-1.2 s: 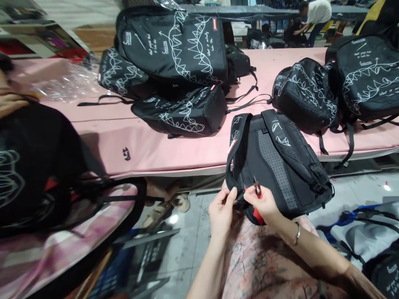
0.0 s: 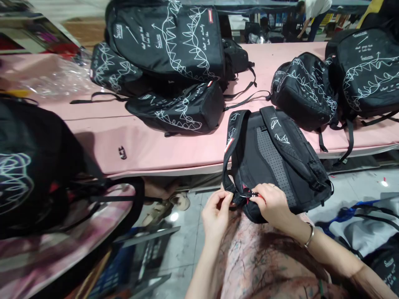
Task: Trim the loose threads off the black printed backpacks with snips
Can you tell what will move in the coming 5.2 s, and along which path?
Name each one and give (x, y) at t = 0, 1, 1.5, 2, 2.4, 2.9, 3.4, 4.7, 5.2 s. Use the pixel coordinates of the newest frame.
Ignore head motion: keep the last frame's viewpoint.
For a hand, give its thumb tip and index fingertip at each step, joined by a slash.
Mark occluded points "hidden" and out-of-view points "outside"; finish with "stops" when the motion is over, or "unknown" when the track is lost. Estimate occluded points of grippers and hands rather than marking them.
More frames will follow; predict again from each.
red-handled thread snips: (251, 194) (250, 197) (244, 194) (244, 194) (244, 200) (248, 195) (254, 197) (250, 200) (248, 200)
left hand: (231, 195)/(232, 198) (232, 186)/(224, 184) (225, 181)/(224, 180) (228, 201)/(229, 195) (233, 199)/(233, 203) (228, 194)/(229, 202) (238, 202)/(234, 202) (235, 197)/(230, 207) (236, 198)/(234, 204)
right hand: (253, 195)/(254, 196) (243, 196)/(244, 201) (233, 198)/(231, 192) (234, 195)/(233, 197) (237, 200)/(236, 203) (240, 196)/(241, 198) (254, 196)/(249, 197) (254, 201)/(250, 202) (253, 200)/(249, 201)

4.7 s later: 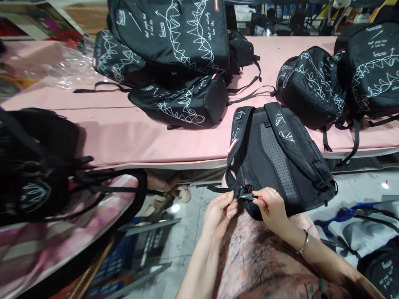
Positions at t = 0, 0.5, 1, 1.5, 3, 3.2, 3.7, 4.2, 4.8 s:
black printed backpack: (278, 160) (278, 160) (278, 160) (277, 158) (278, 166) (278, 169) (272, 168) stops
red-handled thread snips: (251, 197) (250, 196) (261, 193) (252, 192) (254, 184) (252, 189) (248, 193) (250, 200) (252, 204)
left hand: (237, 193)/(231, 203) (238, 194)/(236, 200) (241, 195)/(240, 196) (245, 197)/(244, 196) (227, 194)/(226, 183) (242, 199)/(242, 188) (213, 245)/(220, 214) unknown
right hand: (256, 197)/(252, 199) (255, 196)/(251, 197) (259, 193)/(254, 196) (257, 192)/(256, 192) (241, 192)/(244, 186) (238, 199)/(240, 189) (236, 199)/(238, 191) (238, 207)/(241, 191) (251, 208)/(244, 202)

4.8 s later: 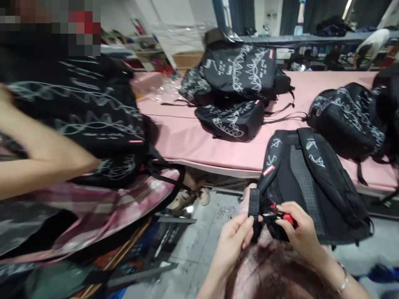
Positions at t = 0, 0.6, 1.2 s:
red-handled thread snips: (284, 217) (281, 217) (291, 211)
left hand: (256, 219)/(261, 224) (268, 221)/(271, 222) (273, 228)/(274, 235)

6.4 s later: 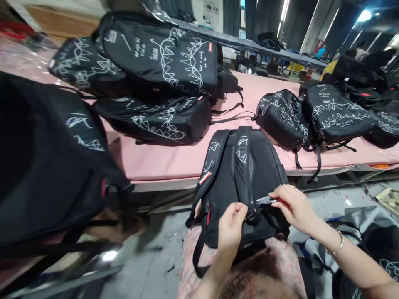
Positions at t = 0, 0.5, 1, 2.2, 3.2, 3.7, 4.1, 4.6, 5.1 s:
red-handled thread snips: (268, 200) (269, 198) (270, 196) (268, 212) (271, 196) (267, 197) (275, 193) (267, 197) (279, 176)
left hand: (246, 205)/(245, 212) (254, 204)/(250, 213) (254, 209)/(247, 200) (258, 193)/(246, 199) (254, 187)/(244, 194) (255, 188)/(247, 195) (250, 190)/(242, 194) (256, 187)/(246, 195) (249, 199)/(244, 196)
right hand: (274, 200)/(270, 199) (266, 200)/(267, 203) (276, 195)/(272, 194) (270, 207)/(270, 211) (275, 200)/(269, 194) (272, 198)/(267, 198) (272, 196)/(268, 190) (268, 198)/(264, 195) (274, 182)/(272, 172)

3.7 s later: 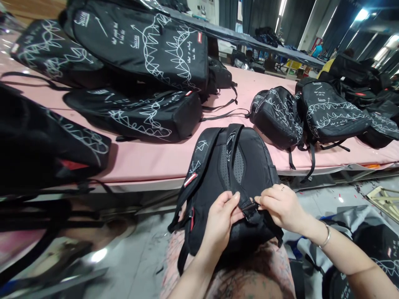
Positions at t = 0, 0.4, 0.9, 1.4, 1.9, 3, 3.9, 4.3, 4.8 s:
red-handled thread snips: (256, 203) (264, 199) (255, 204) (270, 180) (272, 185) (252, 212) (269, 208) (263, 215) (262, 210)
left hand: (243, 194)/(234, 202) (237, 196)/(228, 200) (243, 193)/(233, 201) (235, 206)/(232, 201) (237, 202)/(228, 203) (240, 207)/(245, 209) (251, 205)/(242, 220) (250, 200)/(239, 218) (253, 199)/(240, 218)
right hand: (260, 205)/(255, 204) (261, 203)/(258, 195) (257, 206)/(253, 201) (264, 186)/(263, 176) (264, 186)/(261, 184) (254, 213)/(245, 208) (258, 210)/(260, 202) (274, 217)/(267, 210) (271, 213)/(265, 207)

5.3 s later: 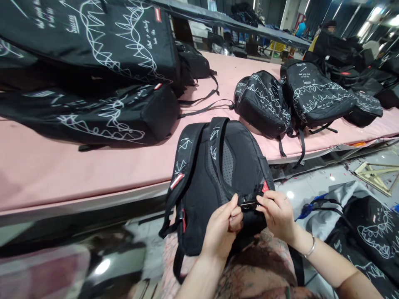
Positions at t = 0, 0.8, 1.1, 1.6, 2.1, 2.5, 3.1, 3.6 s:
red-handled thread snips: (251, 203) (252, 201) (252, 201) (265, 194) (263, 206) (258, 204) (259, 190) (250, 195)
left hand: (239, 194)/(232, 216) (241, 195)/(235, 215) (236, 193)/(235, 210) (244, 211)/(244, 212) (197, 202)/(206, 216) (238, 203)/(233, 211) (237, 205)/(232, 214) (237, 205)/(237, 207)
right hand: (261, 205)/(254, 200) (264, 201)/(257, 199) (264, 202)/(257, 199) (258, 199)/(255, 189) (249, 206)/(254, 211) (253, 206)/(251, 200) (256, 194)/(253, 190) (255, 193)/(252, 193)

